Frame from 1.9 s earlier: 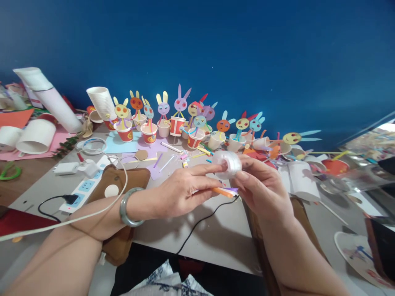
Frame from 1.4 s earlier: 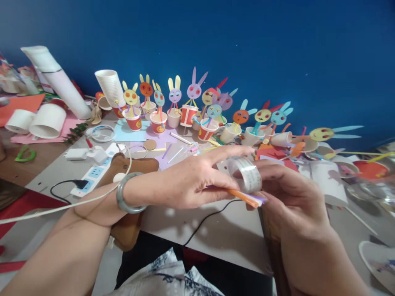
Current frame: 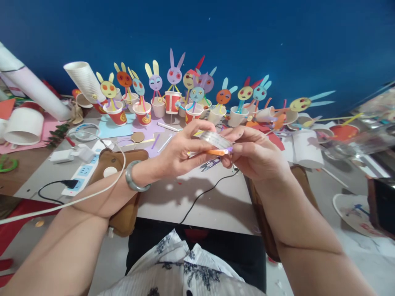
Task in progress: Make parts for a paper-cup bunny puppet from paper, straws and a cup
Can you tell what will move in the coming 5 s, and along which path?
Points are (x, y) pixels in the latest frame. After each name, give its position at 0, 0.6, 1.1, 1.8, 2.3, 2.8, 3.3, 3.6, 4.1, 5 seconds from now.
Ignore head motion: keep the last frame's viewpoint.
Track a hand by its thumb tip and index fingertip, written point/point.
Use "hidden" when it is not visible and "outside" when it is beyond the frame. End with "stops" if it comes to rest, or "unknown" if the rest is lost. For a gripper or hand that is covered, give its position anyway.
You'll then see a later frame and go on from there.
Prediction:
clear tape roll: (215, 141) (211, 131) (214, 136) (213, 140) (212, 135) (212, 139) (214, 143) (214, 141) (214, 136) (215, 143)
bundle of orange and purple straws with a pale stick: (218, 151) (212, 138) (213, 147) (213, 151) (214, 144) (211, 149) (219, 155) (218, 153) (213, 144) (219, 155)
left hand: (213, 158)/(220, 155) (211, 151)/(213, 150) (211, 155)/(216, 154) (212, 155)/(217, 155) (212, 152)/(215, 153) (213, 155)/(219, 153) (214, 161)/(222, 158) (214, 158)/(221, 155) (212, 154)/(219, 151) (213, 161)/(217, 161)
right hand: (226, 144)/(228, 142) (223, 136)/(221, 138) (225, 143)/(229, 141) (229, 140)/(230, 148) (225, 143)/(227, 146) (227, 142)/(230, 143) (230, 144)/(230, 152) (229, 142)/(229, 149) (233, 140)/(230, 137) (229, 147)/(229, 149)

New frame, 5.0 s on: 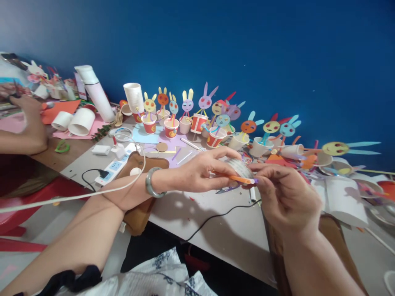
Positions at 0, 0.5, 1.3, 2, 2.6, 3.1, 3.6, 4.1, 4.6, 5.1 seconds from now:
clear tape roll: (239, 169) (241, 164) (241, 171) (242, 169) (240, 171) (245, 173) (244, 169) (248, 168) (258, 170) (248, 176)
bundle of orange and purple straws with a pale stick: (242, 180) (241, 172) (239, 183) (240, 178) (237, 181) (242, 179) (239, 174) (229, 169) (228, 174) (228, 185)
left hand: (236, 184)/(239, 185) (236, 179)/(242, 179) (235, 186)/(241, 185) (239, 186)/(241, 187) (236, 187)/(242, 185) (242, 190)/(237, 192) (239, 185)/(236, 187) (240, 177)/(238, 178) (234, 181)/(236, 184) (240, 193)/(235, 197)
right hand: (252, 175)/(252, 177) (252, 175)/(251, 175) (256, 177)/(257, 183) (256, 179)/(258, 180) (253, 178)/(258, 181) (257, 183)/(258, 184) (250, 182)/(261, 168) (263, 180)/(259, 182) (306, 169)/(300, 173) (280, 164)/(275, 169)

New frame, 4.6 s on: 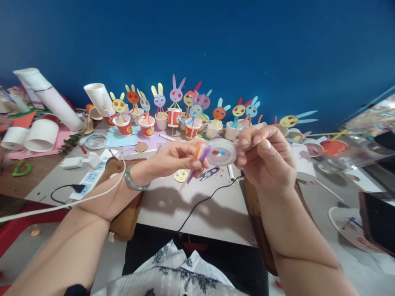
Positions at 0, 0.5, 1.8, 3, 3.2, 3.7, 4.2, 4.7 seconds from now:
clear tape roll: (221, 152) (216, 159) (216, 158) (223, 157) (227, 158) (226, 172) hidden hidden
bundle of orange and purple straws with a pale stick: (197, 161) (200, 171) (215, 180) (213, 178) (209, 176) (196, 160) stops
left hand: (202, 166)/(206, 169) (210, 176)/(208, 180) (214, 182)/(222, 183) (219, 186)/(219, 190) (220, 178)/(221, 183) (208, 152)/(210, 155) (211, 153)/(211, 160) (212, 156)/(210, 163)
right hand: (256, 143)/(253, 147) (238, 143)/(237, 148) (226, 143)/(241, 124) (228, 140)/(234, 132) (235, 139)/(242, 128) (219, 153)/(218, 139) (217, 162)/(212, 141) (219, 168)/(211, 137)

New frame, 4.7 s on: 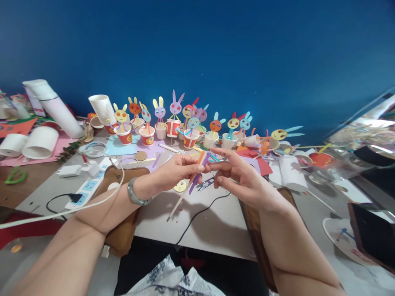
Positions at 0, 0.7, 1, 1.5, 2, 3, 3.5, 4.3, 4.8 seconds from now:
clear tape roll: hidden hidden hidden (233, 185) (226, 186) (222, 184) (223, 183) (225, 183) (231, 177)
bundle of orange and purple straws with a pale stick: (197, 170) (196, 167) (194, 165) (202, 177) (200, 181) (198, 182) (196, 180) (196, 176) (201, 176)
left hand: (210, 166)/(208, 173) (209, 162)/(209, 165) (208, 161)/(208, 164) (215, 172)/(212, 176) (217, 175)/(209, 185) (214, 176)/(209, 180) (213, 173)/(208, 178) (209, 170)/(207, 175) (209, 173)/(212, 179)
right hand: (216, 177)/(209, 148) (213, 176)/(206, 150) (211, 163)/(209, 162) (219, 171)/(216, 174) (210, 173)/(206, 177) (204, 169)/(201, 174) (208, 170)/(204, 172) (212, 169)/(208, 169) (213, 161)/(212, 161)

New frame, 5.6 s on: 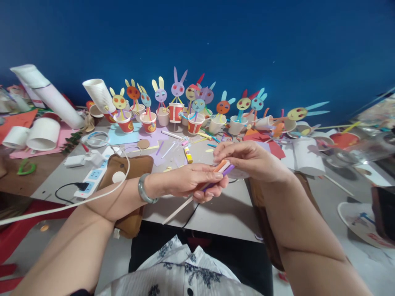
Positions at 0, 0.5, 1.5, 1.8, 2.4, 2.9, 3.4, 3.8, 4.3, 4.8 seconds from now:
bundle of orange and purple straws with a pale stick: (215, 175) (218, 180) (216, 174) (210, 174) (208, 172) (208, 172) (207, 170) (204, 167) (204, 165) (202, 164)
left hand: (229, 174)/(221, 187) (232, 182)/(220, 194) (231, 169)/(221, 186) (232, 163)/(215, 185) (227, 165)/(218, 178) (229, 165)/(222, 176) (224, 157)/(218, 173) (220, 152)/(214, 169) (219, 149)/(213, 166) (217, 148)/(213, 164)
right hand: (223, 160)/(215, 162) (228, 169)/(220, 171) (234, 185)/(217, 167) (212, 168)/(215, 164) (216, 161)/(215, 158) (216, 159)/(212, 160) (218, 157)/(210, 157) (214, 155)/(203, 145) (214, 152)/(200, 146) (212, 155)/(198, 144)

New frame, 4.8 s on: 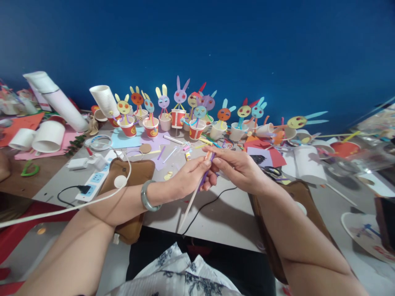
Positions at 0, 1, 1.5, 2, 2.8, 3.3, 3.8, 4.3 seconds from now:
clear tape roll: hidden (224, 159) (219, 159) (219, 160) (218, 165) (217, 166) (206, 173) (208, 182)
bundle of orange and purple straws with a pale stick: (204, 170) (197, 162) (196, 159) (194, 155) (194, 152) (201, 159) (213, 178) hidden
left hand: (218, 155)/(214, 171) (208, 149)/(207, 159) (205, 146)/(202, 156) (202, 144)/(203, 152) (203, 142)/(203, 150) (210, 156)/(206, 164) (224, 175)/(219, 183) (230, 198)/(223, 205)
right hand: (213, 162)/(200, 151) (209, 161)/(208, 149) (207, 163)/(216, 152) (212, 166)/(219, 164) (217, 174)/(220, 172) (212, 182)/(216, 175) (228, 167)/(208, 170) (211, 182)/(200, 169)

